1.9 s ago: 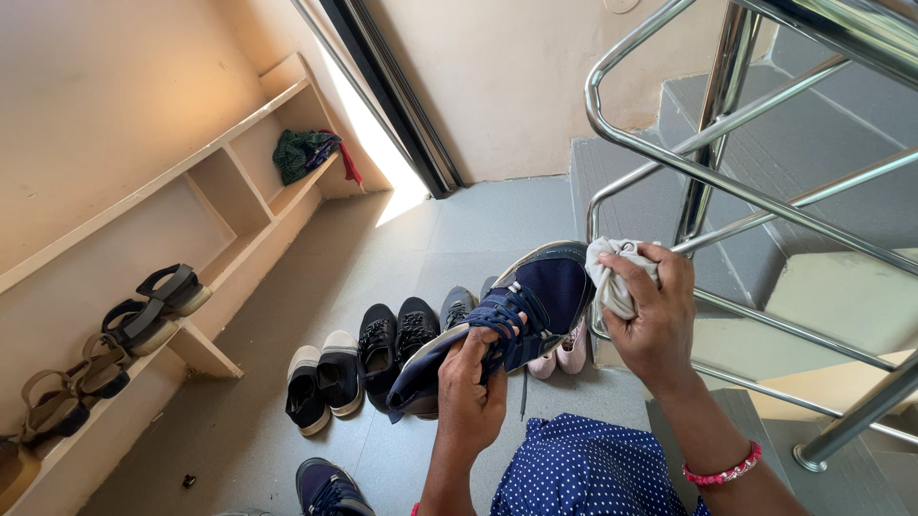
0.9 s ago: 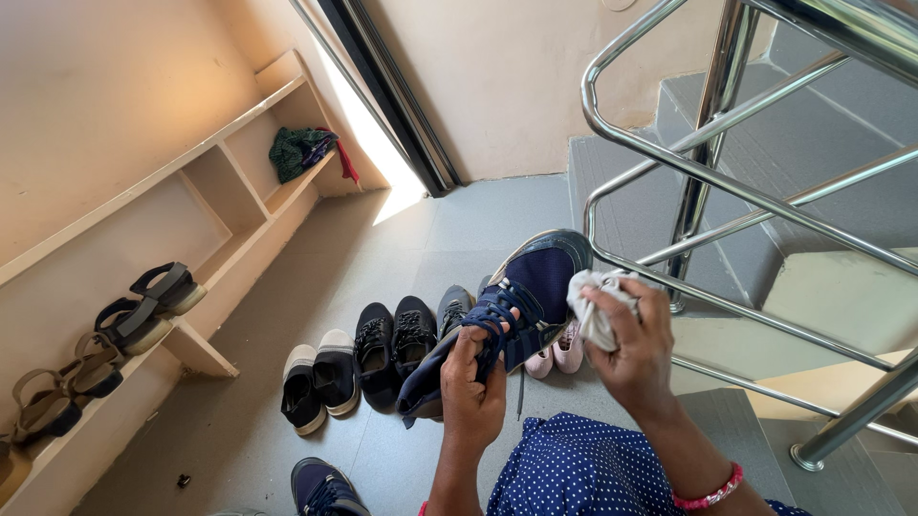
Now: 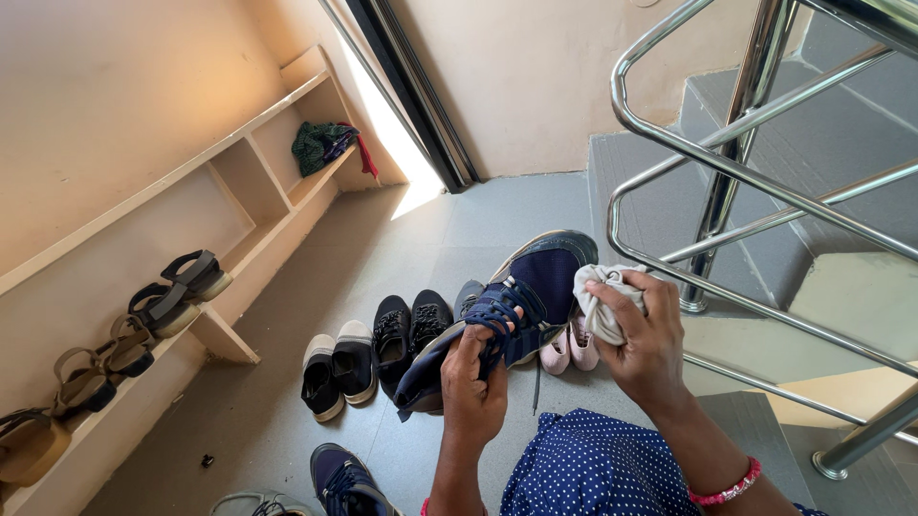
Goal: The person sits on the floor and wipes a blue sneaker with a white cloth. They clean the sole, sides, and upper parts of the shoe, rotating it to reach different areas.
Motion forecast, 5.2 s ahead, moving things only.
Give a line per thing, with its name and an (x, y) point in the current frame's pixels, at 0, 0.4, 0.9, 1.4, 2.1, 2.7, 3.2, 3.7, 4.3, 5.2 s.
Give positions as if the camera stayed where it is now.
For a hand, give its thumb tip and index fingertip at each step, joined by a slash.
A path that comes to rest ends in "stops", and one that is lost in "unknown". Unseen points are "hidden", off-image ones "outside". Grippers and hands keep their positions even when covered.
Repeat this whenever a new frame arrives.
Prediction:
navy blue sneaker: (502, 315) (503, 322) (513, 325) (527, 307) (479, 298) (483, 303) stops
white cloth: (605, 298) (628, 271) (634, 290) (617, 290) (585, 287) (562, 298) (573, 297) (563, 299) (585, 291) (600, 285)
left hand: (501, 353)/(505, 326) (498, 368)/(513, 339) (500, 367)/(512, 343) (470, 314)/(457, 304) (472, 317)/(450, 297) (502, 325)/(483, 301) (507, 327)/(489, 301) (508, 327)/(494, 302) (507, 326)/(496, 301) (498, 322)/(477, 297)
right hand: (589, 320)/(593, 282) (618, 295)/(617, 255) (597, 311)/(611, 265) (580, 305)/(607, 270) (582, 293)/(591, 270) (543, 325)/(547, 286) (557, 319)/(561, 282) (555, 326)/(551, 286) (573, 315)/(570, 276) (590, 313)/(590, 273)

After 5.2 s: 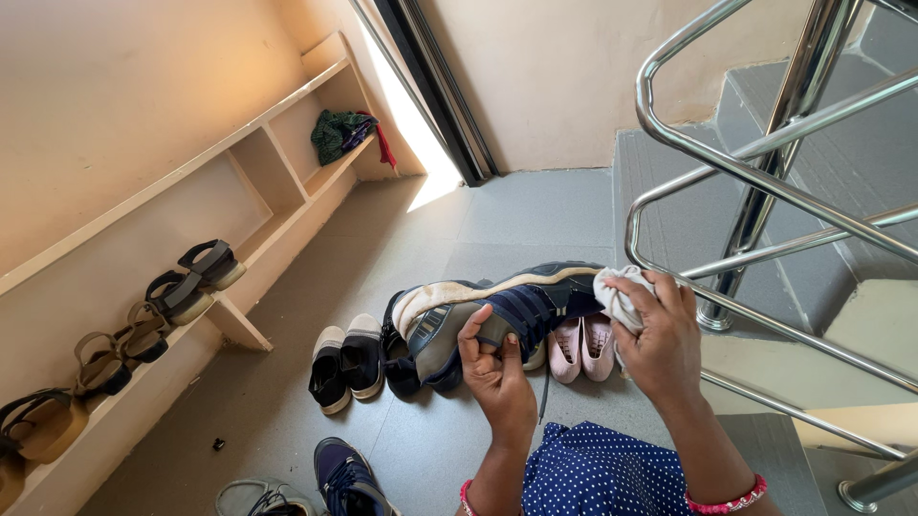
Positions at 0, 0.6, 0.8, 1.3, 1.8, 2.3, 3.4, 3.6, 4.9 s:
navy blue sneaker: (496, 315) (511, 307) (515, 312) (517, 318) (516, 318) (532, 323) (543, 356) (522, 355) (466, 361)
white cloth: (624, 297) (646, 310) (617, 304) (621, 298) (634, 302) (659, 323) (614, 348) (595, 346) (538, 345)
left hand: (513, 333)/(491, 306) (500, 329)/(472, 304) (516, 334)/(487, 307) (530, 343)/(500, 312) (529, 344)/(500, 313) (522, 347)/(489, 316) (526, 365)/(516, 341) (513, 365)/(499, 343) (471, 381)/(450, 360)
right hand: (612, 325)/(614, 283) (631, 322)/(645, 288) (605, 331)/(615, 293) (607, 324)/(615, 284) (614, 328)/(621, 285) (650, 320)/(658, 289) (602, 350)/(612, 323) (581, 364)/(591, 326) (529, 374)/(524, 329)

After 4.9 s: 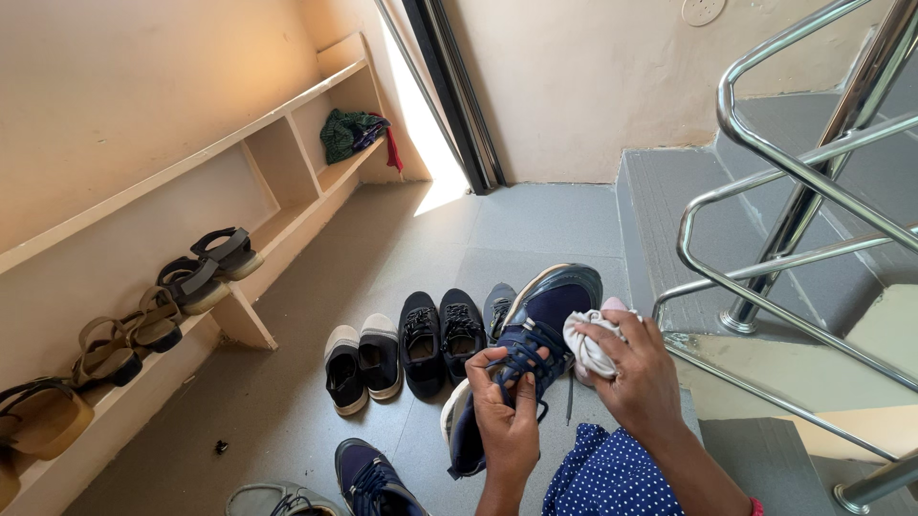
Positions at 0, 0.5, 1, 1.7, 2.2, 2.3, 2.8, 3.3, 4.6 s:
navy blue sneaker: (524, 354) (564, 358) (583, 353) (606, 349) (589, 353) (585, 354) (578, 358) (570, 359) (590, 347)
white cloth: (592, 341) (627, 336) (666, 335) (723, 320) (678, 327) (690, 319) (684, 318) (660, 330) (691, 333)
left hand: (529, 373)/(508, 352) (577, 375)/(557, 364) (606, 376)/(590, 366) (636, 386)/(622, 375) (627, 388)/(616, 370) (623, 389)/(613, 373) (613, 392)/(588, 358) (608, 392)/(589, 367) (618, 380)/(601, 357)
right hand: (581, 370)/(580, 325) (619, 366)/(616, 317) (657, 363)/(657, 312) (700, 346)/(715, 299) (669, 356)/(672, 311) (676, 345)/(679, 303) (669, 343)/(669, 301) (654, 355)/(650, 313) (682, 360)/(680, 317)

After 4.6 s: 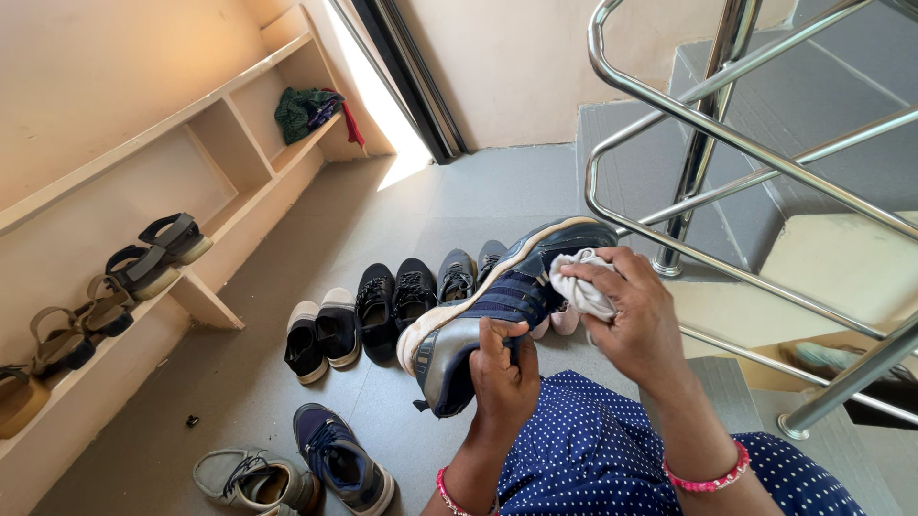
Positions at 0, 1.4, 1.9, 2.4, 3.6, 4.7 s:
navy blue sneaker: (499, 304) (572, 266) (578, 262) (583, 254) (550, 228) (564, 243)
white cloth: (584, 282) (674, 249) (681, 249) (721, 240) (642, 222) (641, 251)
left hand: (527, 333)/(508, 312) (599, 302)/(600, 285) (606, 297)/(606, 282) (610, 293)/(612, 280) (570, 260)/(546, 222) (582, 268)/(567, 250)
right hand: (579, 308)/(570, 267) (664, 277)/(667, 230) (674, 276)/(675, 232) (696, 262)/(711, 222) (631, 244)/(635, 200) (629, 273)/(630, 231)

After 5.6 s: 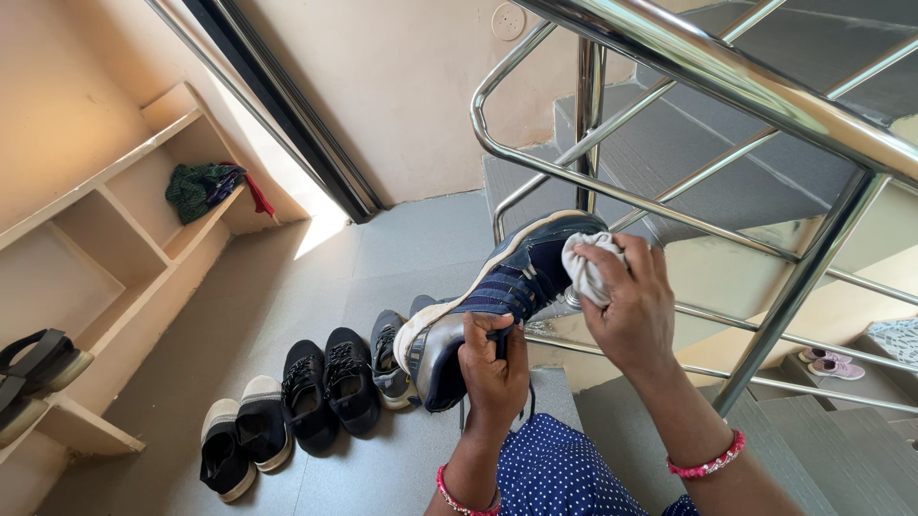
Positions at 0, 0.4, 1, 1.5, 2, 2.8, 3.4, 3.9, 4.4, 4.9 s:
navy blue sneaker: (495, 301) (501, 303) (511, 322) (508, 331) (509, 332) (509, 323) (541, 326) (540, 322) (538, 329) (528, 342)
white cloth: (590, 267) (601, 262) (591, 295) (605, 286) (632, 270) (658, 270) (669, 308) (628, 329) (658, 296) (633, 292)
left hand: (517, 323)/(506, 323) (524, 326)/(512, 326) (556, 357)/(555, 347) (555, 363)/(558, 358) (546, 364)/(549, 367) (528, 352)/(520, 354) (530, 345)/(508, 344) (527, 341)/(508, 341) (557, 359)/(543, 357) (580, 381)/(574, 368)
right hand: (575, 292)/(578, 251) (587, 288)/(588, 246) (590, 323)/(583, 283) (599, 319)/(587, 279) (629, 300)/(605, 267) (655, 296)/(636, 252) (655, 303)/(664, 274) (616, 344)/(620, 310) (640, 315)/(646, 276) (625, 318)/(615, 281)

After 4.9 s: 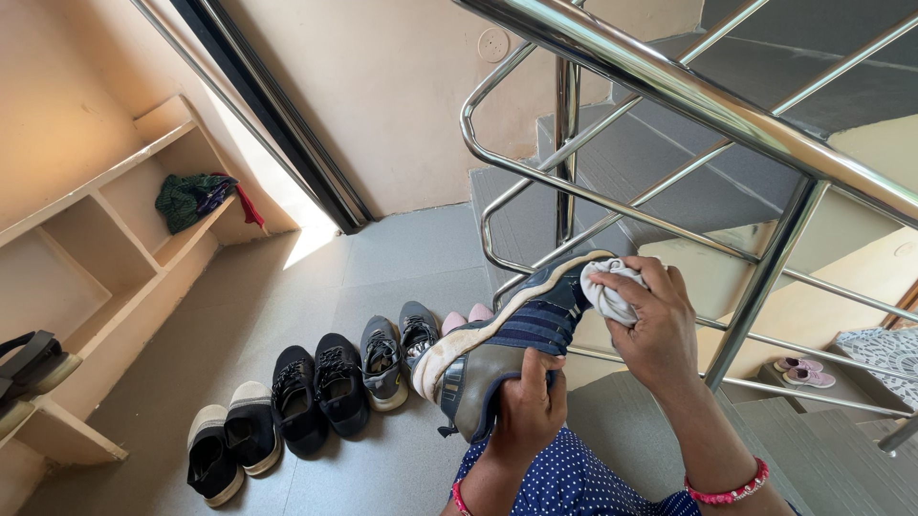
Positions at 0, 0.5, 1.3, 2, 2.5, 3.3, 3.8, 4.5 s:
navy blue sneaker: (514, 334) (516, 329) (581, 313) (561, 341) (522, 342) (505, 326) stops
white cloth: (610, 288) (614, 288) (613, 376) (619, 366) (586, 320) (548, 303) (554, 291) (548, 307)
left hand: (561, 370)/(556, 357) (544, 357)/(534, 347) (552, 309)/(538, 283) (552, 351)/(531, 310) (524, 378)/(505, 322) (509, 385)/(497, 322) (509, 383)/(505, 329) (510, 391)/(509, 335)
right hand: (603, 312)/(593, 277) (610, 310)/(596, 275) (600, 350)/(595, 329) (598, 339)/(591, 320) (583, 324)/(586, 296) (550, 332)/(532, 298) (547, 327)/(532, 290) (554, 335)/(535, 301)

